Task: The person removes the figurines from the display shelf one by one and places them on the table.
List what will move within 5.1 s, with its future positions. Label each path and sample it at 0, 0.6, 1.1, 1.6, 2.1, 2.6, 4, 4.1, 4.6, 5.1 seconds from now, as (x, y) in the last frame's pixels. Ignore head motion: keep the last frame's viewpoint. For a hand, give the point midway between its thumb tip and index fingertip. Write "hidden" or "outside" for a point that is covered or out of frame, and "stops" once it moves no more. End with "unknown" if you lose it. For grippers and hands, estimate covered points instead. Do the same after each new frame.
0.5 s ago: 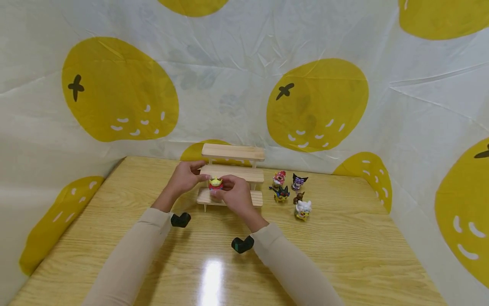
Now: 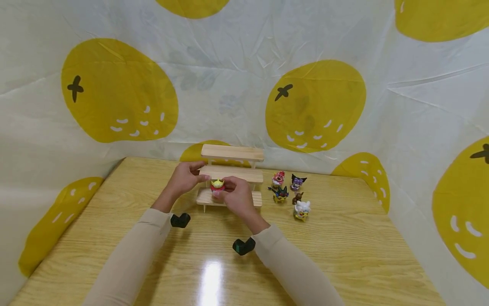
green alien figurine in red outfit: (217, 186) (226, 188) (234, 190) (243, 191) (253, 192) (262, 194) (277, 196) (278, 197) stops
right hand: (220, 188) (228, 190) (237, 191) (247, 192) (257, 193) (265, 195) (281, 197) (283, 198) stops

